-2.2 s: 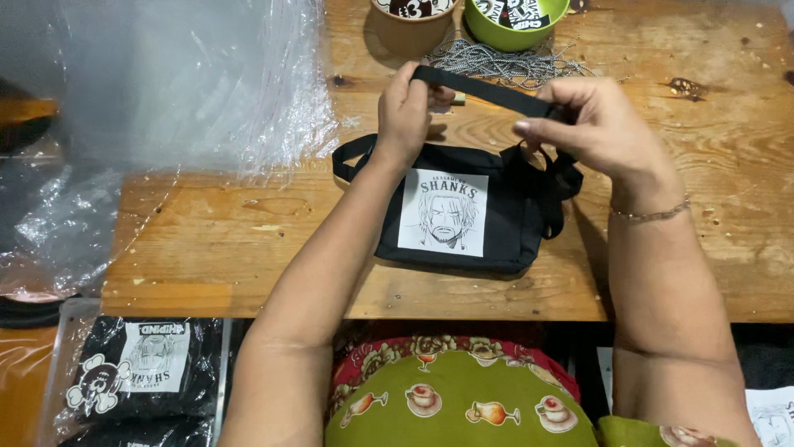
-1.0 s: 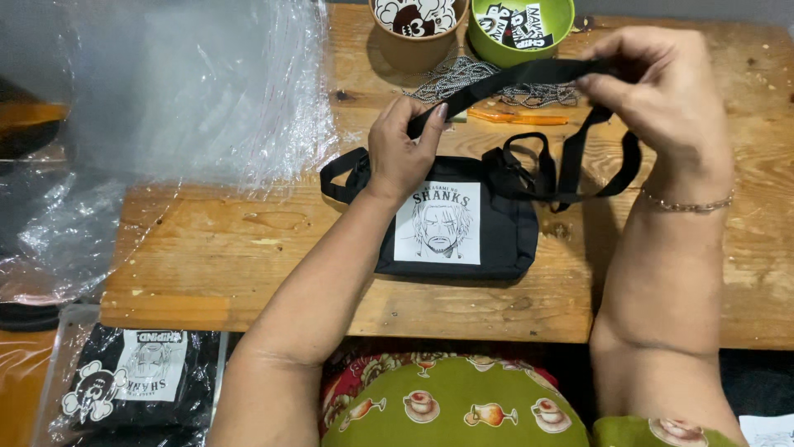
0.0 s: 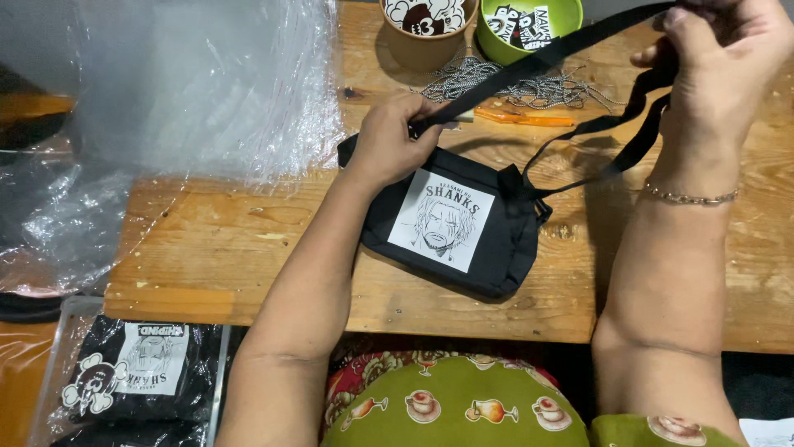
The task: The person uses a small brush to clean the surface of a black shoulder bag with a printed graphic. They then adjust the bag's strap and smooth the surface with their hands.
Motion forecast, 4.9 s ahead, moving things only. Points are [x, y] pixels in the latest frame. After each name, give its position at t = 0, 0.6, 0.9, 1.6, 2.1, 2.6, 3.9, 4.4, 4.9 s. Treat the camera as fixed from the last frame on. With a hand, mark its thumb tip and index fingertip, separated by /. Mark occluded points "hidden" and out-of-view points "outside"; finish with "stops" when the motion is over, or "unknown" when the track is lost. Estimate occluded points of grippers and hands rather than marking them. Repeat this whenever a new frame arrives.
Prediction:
black shoulder bag with printed graphic: [449, 219] [458, 225] [466, 227] stops
left hand: [438, 127]/[435, 119] [466, 137]/[456, 108] [480, 146]/[477, 87] [486, 149]/[478, 139] [456, 112]/[462, 103] [430, 106]/[436, 100] [463, 134]/[466, 89] [466, 134]/[469, 122] [432, 110]/[422, 93]
right hand: [668, 13]/[681, 12] [570, 91]/[565, 43] [526, 122]/[513, 87] [520, 130]/[507, 100] [489, 150]/[493, 142] [522, 186]/[533, 176] [462, 128]/[449, 115] [455, 141]/[459, 154] [489, 198]/[526, 183]

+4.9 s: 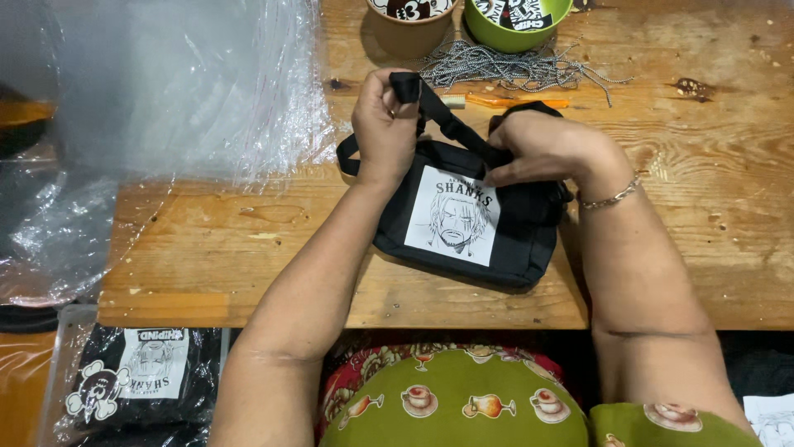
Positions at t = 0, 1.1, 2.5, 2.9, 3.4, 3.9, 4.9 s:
black shoulder bag with printed graphic: [464, 215] [469, 223] [466, 220] [466, 219] [457, 188] [458, 184] [469, 181]
left hand: [421, 98]/[409, 80] [475, 118]/[420, 53] [423, 109]/[377, 56] [439, 124]/[448, 113] [410, 121]/[411, 96] [402, 121]/[399, 92] [408, 92]/[397, 107]
right hand: [483, 186]/[520, 169] [487, 145]/[516, 163] [522, 125]/[519, 150] [499, 148]/[514, 159] [512, 131]/[523, 143] [519, 134]/[526, 116] [531, 136]/[519, 131]

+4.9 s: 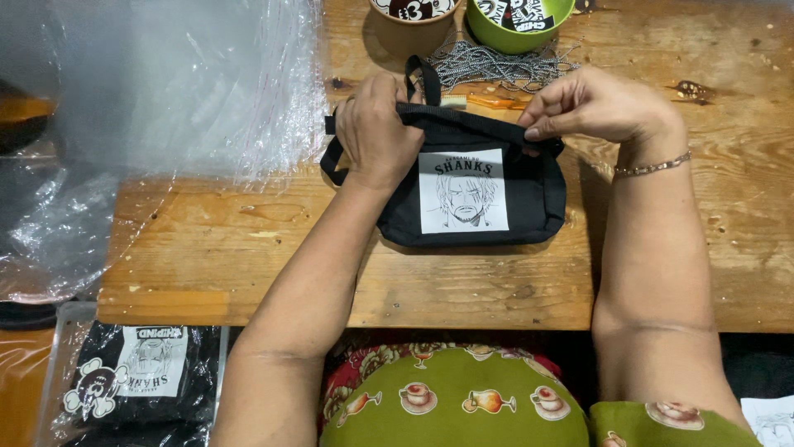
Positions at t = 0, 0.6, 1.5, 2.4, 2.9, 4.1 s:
left hand: [409, 92]/[398, 106] [484, 134]/[470, 144] [470, 113]/[435, 143] [451, 95]/[447, 109] [429, 80]/[431, 92] [433, 100]/[432, 116]
right hand: [532, 136]/[519, 132] [505, 114]/[509, 115] [481, 131]/[484, 130] [485, 159]/[489, 158] [506, 142]/[510, 133] [476, 130]/[485, 137]

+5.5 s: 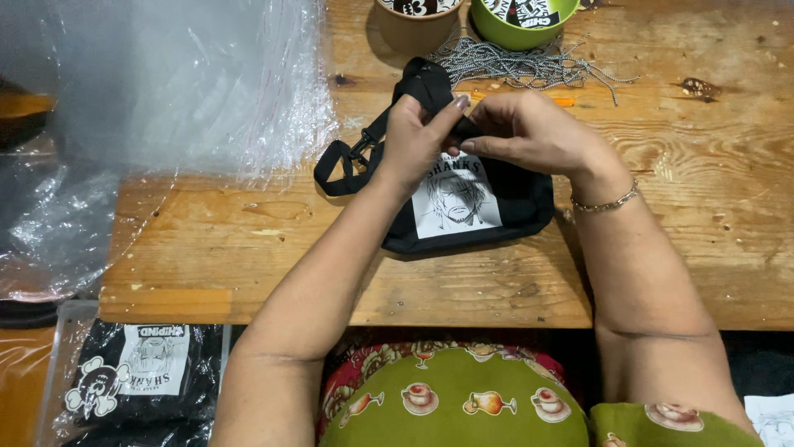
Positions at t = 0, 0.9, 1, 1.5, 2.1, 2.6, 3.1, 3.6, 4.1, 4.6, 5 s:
left hand: [462, 100]/[458, 106] [460, 92]/[490, 86] [462, 93]/[490, 82] [448, 88]/[457, 67] [446, 87]/[439, 91] [427, 75]/[425, 84] [420, 78]/[411, 79] [409, 76]/[410, 78] [410, 78]/[405, 79] [438, 80]/[428, 98] [498, 207]/[486, 136]
right hand: [467, 150]/[469, 144] [460, 134]/[460, 136] [463, 129]/[475, 135] [464, 135]/[474, 146] [466, 159]/[462, 153] [463, 141]/[473, 151] [465, 145]/[485, 151] [464, 153]/[472, 165] [523, 125]/[523, 118] [576, 95]/[573, 108] [610, 65]/[613, 72]

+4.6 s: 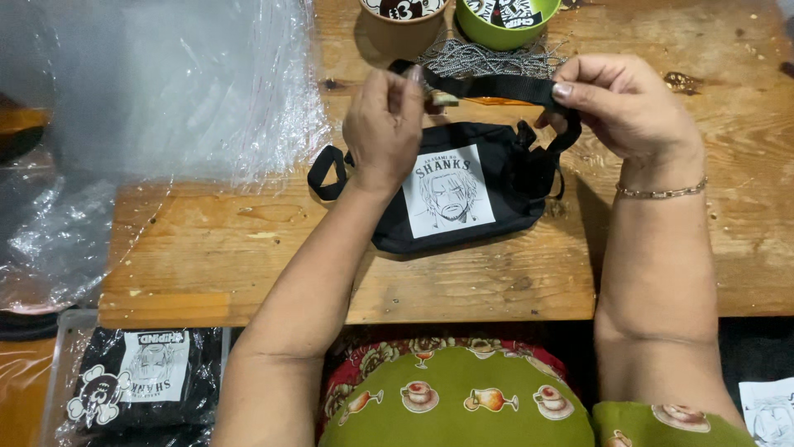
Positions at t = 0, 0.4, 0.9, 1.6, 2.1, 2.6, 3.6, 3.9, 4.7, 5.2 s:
black shoulder bag with printed graphic: [454, 186] [461, 191] [404, 190] [402, 191] [407, 190] [411, 198] [422, 206] [422, 206] [423, 206] [424, 213]
left hand: [421, 81]/[413, 99] [488, 204]/[473, 135] [443, 188]/[434, 147] [454, 161]/[467, 119] [458, 158]/[434, 121] [463, 157]/[438, 138] [452, 122]/[447, 119] [434, 111]/[435, 116] [360, 81]/[362, 93] [381, 93]/[375, 106]
right hand: [555, 91]/[553, 104] [587, 61]/[590, 68] [644, 42]/[634, 61] [691, 11]/[627, 6] outside [683, 3]/[686, 22] [457, 117]/[453, 124] [446, 155]/[452, 151] [484, 171]/[483, 151] [502, 139]/[499, 125]

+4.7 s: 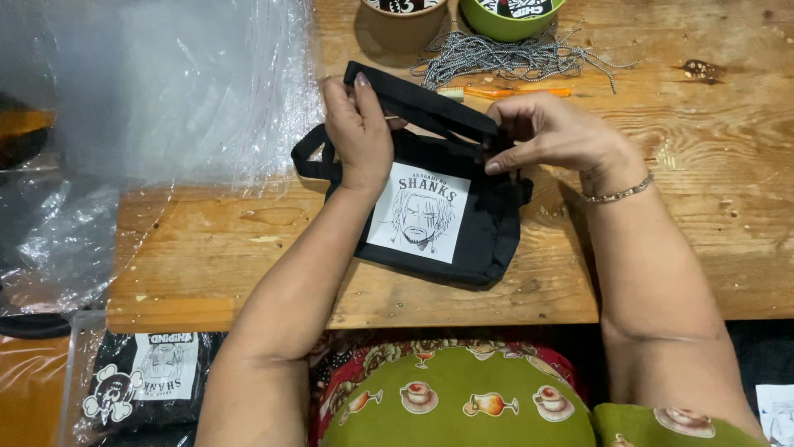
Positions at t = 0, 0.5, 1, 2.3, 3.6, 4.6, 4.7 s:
black shoulder bag with printed graphic: [427, 209] [429, 215] [428, 216] [423, 216] [418, 221] stops
left hand: [360, 81]/[362, 93] [382, 93]/[377, 106] [384, 96]/[377, 108] [422, 133]/[410, 120] [445, 173]/[432, 159] [450, 152]/[441, 148] [449, 152]/[440, 150]
right hand: [489, 172]/[489, 152] [509, 137]/[506, 123] [465, 129]/[479, 92] [448, 149]/[455, 141] [453, 160]/[459, 143] [453, 161]/[450, 133] [453, 165]/[454, 133]

